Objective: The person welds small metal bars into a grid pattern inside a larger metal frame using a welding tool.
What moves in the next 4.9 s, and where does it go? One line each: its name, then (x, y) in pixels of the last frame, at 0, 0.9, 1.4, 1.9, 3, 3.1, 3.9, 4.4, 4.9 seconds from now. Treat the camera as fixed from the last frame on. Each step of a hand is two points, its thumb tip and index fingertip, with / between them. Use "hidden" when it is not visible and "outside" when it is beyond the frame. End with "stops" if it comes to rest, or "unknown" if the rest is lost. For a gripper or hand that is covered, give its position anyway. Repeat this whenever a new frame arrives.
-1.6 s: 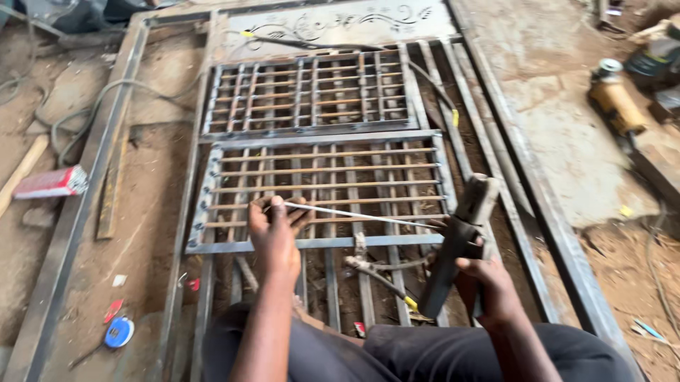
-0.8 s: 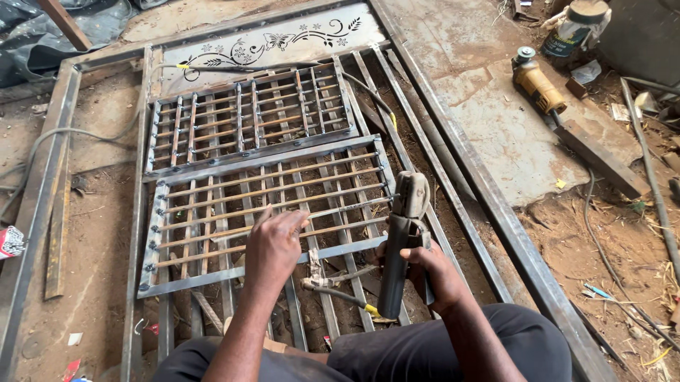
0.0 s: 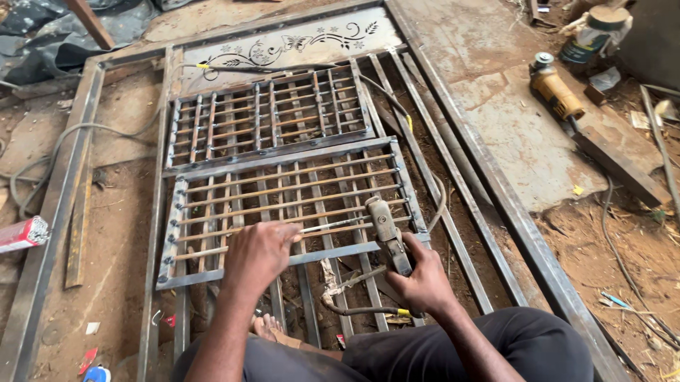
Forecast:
welding electrode holder: (389, 238) (404, 192) (405, 198) (405, 197) (429, 214) (423, 212) (392, 207) (414, 216) (398, 206)
thin welding electrode rod: (324, 226) (367, 155) (364, 158) (365, 158) (386, 157) (377, 151) (360, 163) (378, 161) (369, 169)
left hand: (291, 242)/(297, 236) (398, 263)/(377, 231) (405, 275)/(381, 242) (408, 281)/(383, 250) (399, 261)/(391, 239) (402, 265)/(395, 246) (400, 274)/(382, 265) (401, 268)/(392, 257) (397, 271)/(383, 253)
right hand: (392, 273)/(396, 232) (385, 226)/(414, 202) (388, 231)/(413, 210) (388, 230)/(412, 209) (404, 218)/(424, 203) (400, 226)/(421, 204) (379, 240)/(400, 215) (396, 229)/(415, 211) (382, 239)/(408, 218)

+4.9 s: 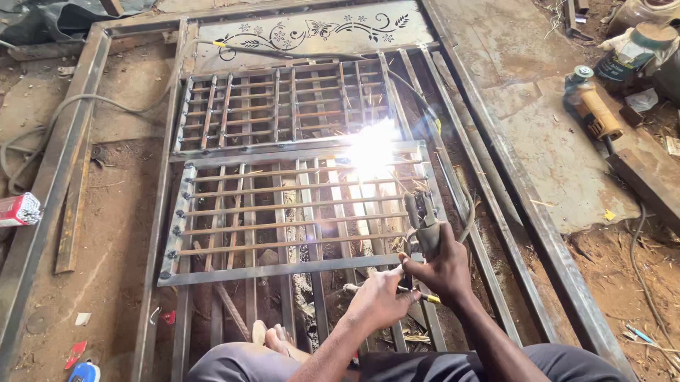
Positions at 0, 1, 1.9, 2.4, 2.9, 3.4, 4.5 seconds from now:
welding electrode holder: (424, 225) (424, 224) (424, 222) (425, 221) (433, 218) stops
thin welding electrode rod: (396, 183) (397, 181) (397, 178) (398, 178) (404, 172) (408, 173) (410, 171)
right hand: (404, 259)/(434, 239) (404, 258)/(428, 235) (405, 254)/(432, 233) (404, 254)/(430, 231) (409, 252)/(435, 232) (410, 248)/(436, 228) (413, 247)/(440, 227)

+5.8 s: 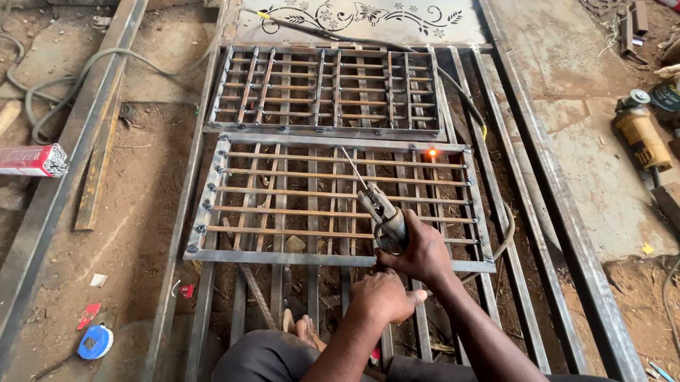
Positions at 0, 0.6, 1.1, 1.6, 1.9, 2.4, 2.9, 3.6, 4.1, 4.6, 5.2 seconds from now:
welding electrode holder: (385, 218) (380, 218) (382, 215) (383, 215) (383, 214) (383, 214) (384, 213) (402, 214) (402, 213) stops
thin welding electrode rod: (355, 169) (353, 171) (352, 173) (354, 173) (356, 172) (355, 172) (356, 173) (369, 169) (373, 172) stops
left hand: (427, 295)/(386, 276) (426, 294)/(387, 285) (424, 294)/(388, 284) (425, 293)/(388, 282) (424, 291)/(391, 282) (423, 290)/(389, 282) (425, 290)/(388, 277) (437, 296)/(395, 282) (434, 296)/(394, 287) (435, 295)/(395, 291) (435, 293)/(394, 278)
right hand: (380, 256)/(403, 212) (378, 261)/(392, 223) (373, 254)/(394, 221) (374, 253)/(395, 218) (375, 251)/(396, 219) (376, 252)/(397, 219) (376, 251)/(398, 219) (395, 253)/(416, 229) (391, 251)/(416, 229) stops

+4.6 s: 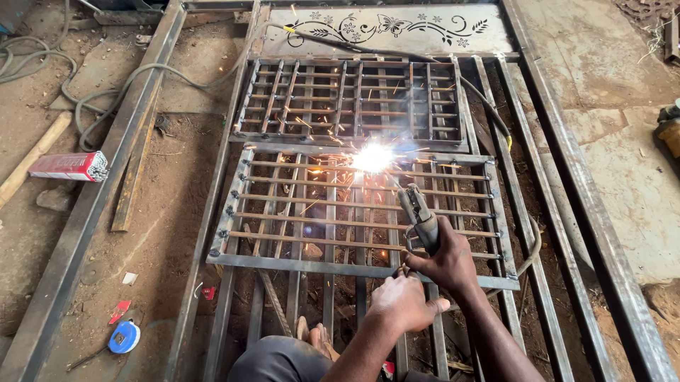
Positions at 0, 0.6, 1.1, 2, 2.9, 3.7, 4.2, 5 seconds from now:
welding electrode holder: (419, 218) (421, 216) (421, 216) (419, 212) (414, 210) (327, 193) (339, 193) (334, 196)
thin welding electrode rod: (392, 177) (394, 177) (394, 178) (391, 175) (372, 164) (288, 166) (296, 164) (293, 176)
left hand: (451, 307)/(411, 300) (451, 304)/(410, 287) (452, 304)/(411, 294) (450, 301)/(411, 284) (449, 299)/(404, 276) (376, 205)/(352, 224) (392, 207)/(366, 226) (396, 207)/(367, 222)
right hand: (408, 257)/(431, 233) (409, 254)/(433, 233) (407, 253)/(427, 225) (407, 251)/(428, 225) (396, 249)/(413, 215) (334, 224)/(342, 188) (350, 223)/(357, 191) (347, 225)/(351, 195)

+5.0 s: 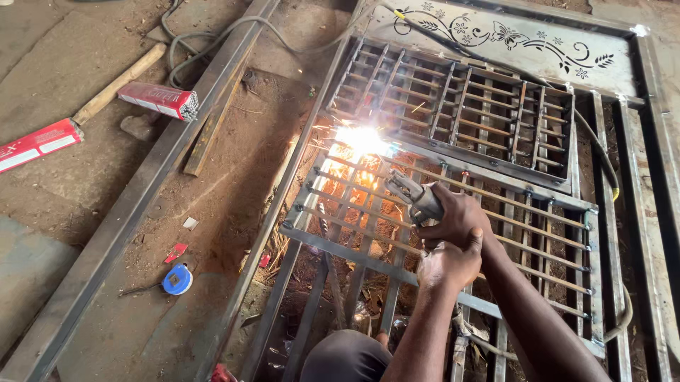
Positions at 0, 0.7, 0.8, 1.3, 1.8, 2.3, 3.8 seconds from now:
welding electrode holder: (413, 198) (414, 197) (415, 196) (416, 194) (417, 194) (418, 195) (436, 201)
thin welding electrode rod: (377, 167) (381, 159) (382, 158) (381, 156) (384, 158) (387, 160) (408, 168)
left hand: (481, 230)/(434, 235) (481, 232)/(441, 244) (482, 232)/(440, 246) (481, 230)/(431, 234) (482, 232)/(438, 241) (484, 232)/(438, 240) (499, 251)/(454, 249)
right hand: (419, 232)/(432, 203) (419, 232)/(431, 194) (420, 231)/(432, 196) (418, 231)/(431, 184) (418, 230)/(431, 189) (421, 231)/(432, 191) (434, 239)/(450, 207)

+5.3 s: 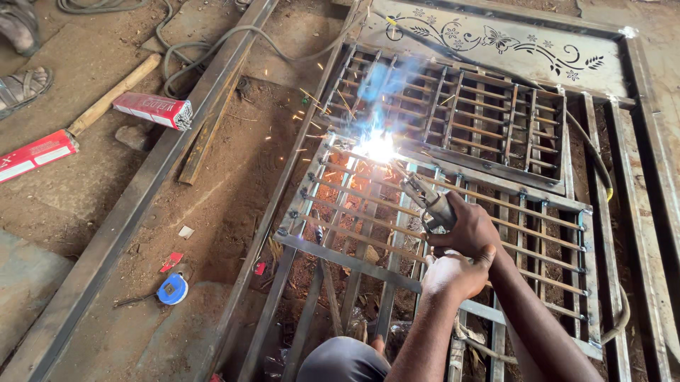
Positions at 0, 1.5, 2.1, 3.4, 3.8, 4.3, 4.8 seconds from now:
welding electrode holder: (428, 202) (428, 239) (430, 237) (430, 235) (428, 234) (425, 238) (447, 240)
thin welding electrode rod: (396, 168) (356, 224) (369, 220) (369, 221) (370, 221) (368, 224) (381, 227)
left hand: (494, 248)/(459, 256) (576, 356)/(588, 311) (580, 357)/(581, 301) (579, 374)/(570, 295) (558, 349)/(563, 300) (548, 352)/(564, 302) (574, 360)/(568, 320)
right hand: (427, 238)/(445, 206) (435, 287)/(432, 243) (435, 275)/(437, 232) (436, 272)/(434, 231) (434, 275)/(429, 233) (432, 277)/(429, 235) (456, 287)/(458, 247)

